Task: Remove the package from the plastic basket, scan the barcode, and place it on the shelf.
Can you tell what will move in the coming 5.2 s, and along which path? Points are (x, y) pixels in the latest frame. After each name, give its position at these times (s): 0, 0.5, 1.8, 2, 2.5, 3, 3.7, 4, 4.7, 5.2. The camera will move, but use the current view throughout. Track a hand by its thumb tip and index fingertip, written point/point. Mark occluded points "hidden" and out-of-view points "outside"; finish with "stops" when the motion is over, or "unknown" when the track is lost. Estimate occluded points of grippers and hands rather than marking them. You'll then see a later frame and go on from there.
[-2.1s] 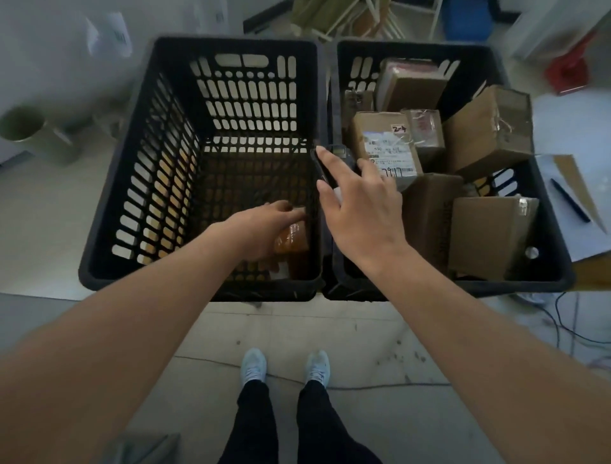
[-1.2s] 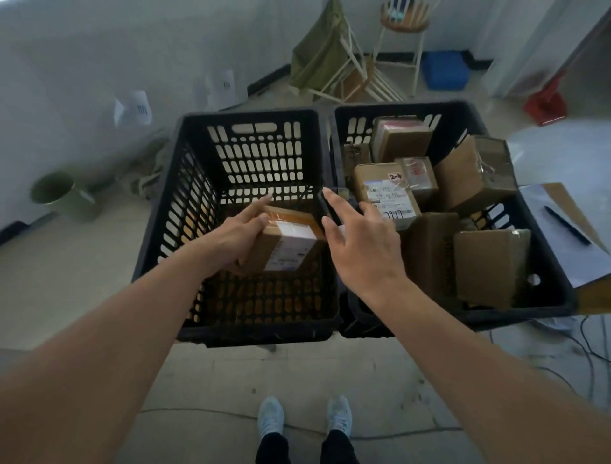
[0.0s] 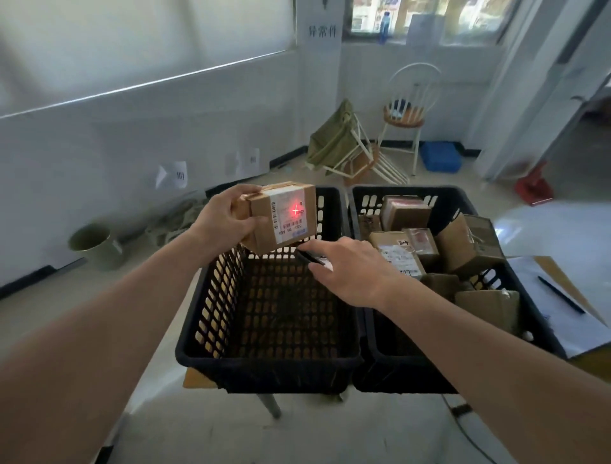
small cardboard box with orange tape: (280, 216) (255, 190) (216, 155) (150, 200) hidden hidden hidden hidden hidden hidden
black handheld barcode scanner: (313, 257) (288, 251) (275, 137) (226, 165) hidden hidden hidden hidden hidden hidden
left hand: (264, 221)/(263, 190) (237, 191)/(239, 156) (199, 199)/(162, 125) (129, 263)/(54, 181) unknown
right hand: (309, 260)/(300, 239) (282, 254)/(273, 237) (275, 145)/(259, 105) (232, 174)/(204, 120) unknown

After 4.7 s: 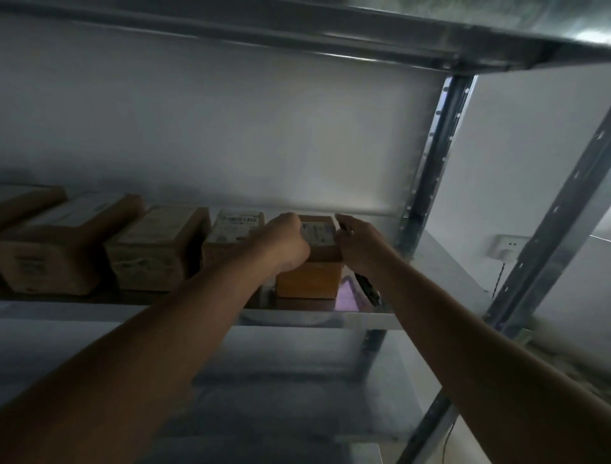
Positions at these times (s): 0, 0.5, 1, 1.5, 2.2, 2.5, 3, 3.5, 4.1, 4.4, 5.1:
small cardboard box with orange tape: (311, 258) (300, 252) stops
black handheld barcode scanner: (361, 273) (427, 294) outside hidden hidden hidden hidden hidden hidden hidden hidden
left hand: (303, 246)/(300, 236) (373, 248)/(373, 220) outside outside unknown
right hand: (341, 228)/(335, 212) (415, 258)/(413, 235) outside unknown

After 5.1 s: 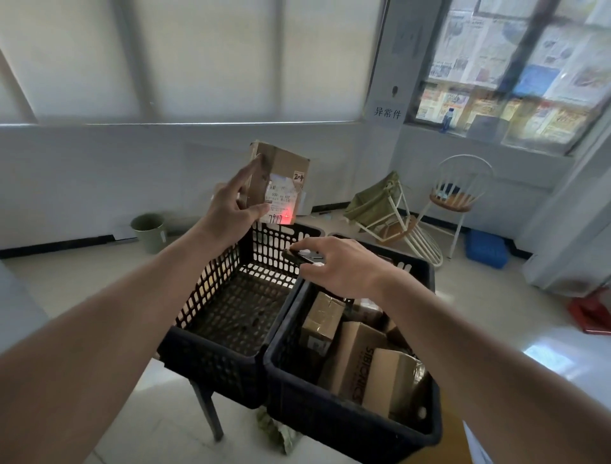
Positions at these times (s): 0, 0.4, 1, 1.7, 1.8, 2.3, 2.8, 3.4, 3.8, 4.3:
cardboard box marked 2-4 and 7917: (277, 184) (260, 178) (237, 181) (220, 189) (219, 190) (226, 194) (235, 187) outside hidden hidden
black handheld barcode scanner: (304, 256) (281, 255) (260, 258) (235, 276) (233, 279) (235, 280) (293, 225) (23, 207) hidden hidden
left hand: (265, 207)/(260, 157) (248, 203)/(245, 150) (224, 205)/(219, 150) (205, 214)/(204, 157) (205, 216)/(204, 159) (213, 217)/(213, 164) (225, 214)/(212, 154) outside unknown
right hand: (300, 261)/(290, 240) (277, 262)/(268, 240) (255, 264)/(247, 242) (226, 281)/(224, 257) (223, 285)/(221, 261) (232, 283)/(229, 262) (284, 227)/(290, 205) (16, 226)/(3, 157) unknown

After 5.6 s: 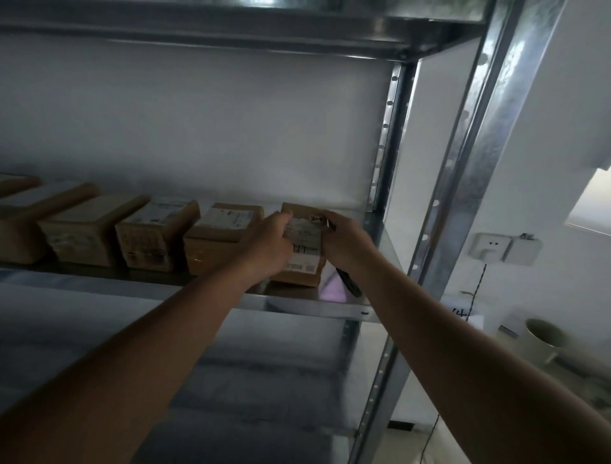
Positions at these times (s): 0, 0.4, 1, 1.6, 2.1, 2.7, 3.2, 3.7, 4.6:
black handheld barcode scanner: (344, 268) (331, 229) (318, 234) (410, 463) hidden hidden hidden hidden hidden
left hand: (283, 235)/(289, 208) (287, 241)/(290, 234) (274, 241)/(281, 207) outside/(355, 374) unknown
right hand: (320, 234)/(308, 216) (321, 228)/(319, 212) (310, 241)/(315, 206) outside/(408, 402) unknown

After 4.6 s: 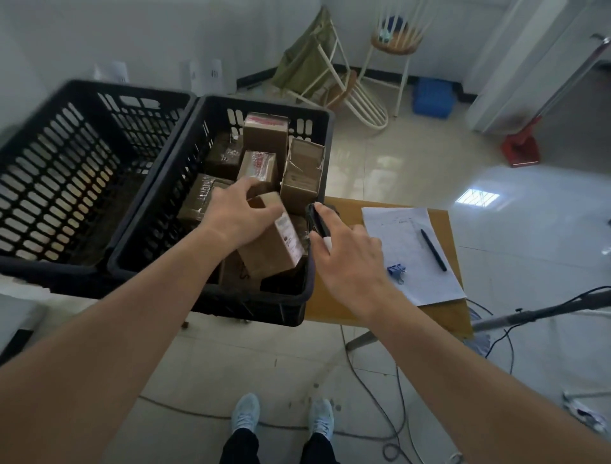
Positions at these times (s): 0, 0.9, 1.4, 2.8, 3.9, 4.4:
cardboard box with barcode label and handwritten characters: (270, 235) (188, 121) (138, 62) outside hidden hidden
black handheld barcode scanner: (320, 223) (237, 189) (206, 177) (10, 13) hidden hidden
left hand: (281, 205)/(260, 179) (178, 97)/(179, 52) (132, 32)/outside outside unknown
right hand: (312, 227)/(322, 195) (225, 195)/(221, 157) (192, 185)/(191, 146) outside unknown

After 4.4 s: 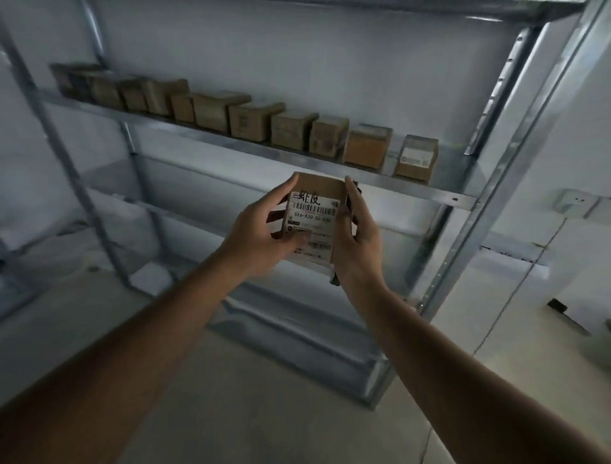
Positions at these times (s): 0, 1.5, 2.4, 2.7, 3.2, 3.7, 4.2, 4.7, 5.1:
cardboard box with barcode label and handwritten characters: (314, 220) (89, 166) (99, 173) (110, 178) (126, 177) (126, 178) (110, 164) stops
black handheld barcode scanner: (347, 234) (91, 150) (92, 156) (100, 160) (118, 167) (123, 159) (105, 150) (76, 147) (60, 159)
left hand: (306, 238)/(294, 174) (65, 159)/(55, 132) (71, 156)/(76, 144) (81, 161)/(88, 148) (99, 160)/(107, 153) (103, 160)/(112, 156) (83, 145)/(93, 143) (55, 136)/(73, 130) (43, 145)/(68, 137)
right hand: (346, 210)/(350, 181) (83, 142)/(84, 130) (88, 150)/(95, 145) (98, 155)/(107, 150) (116, 157)/(124, 153) (120, 152)/(130, 148) (102, 149)/(111, 144) (71, 149)/(84, 140) (54, 161)/(72, 150)

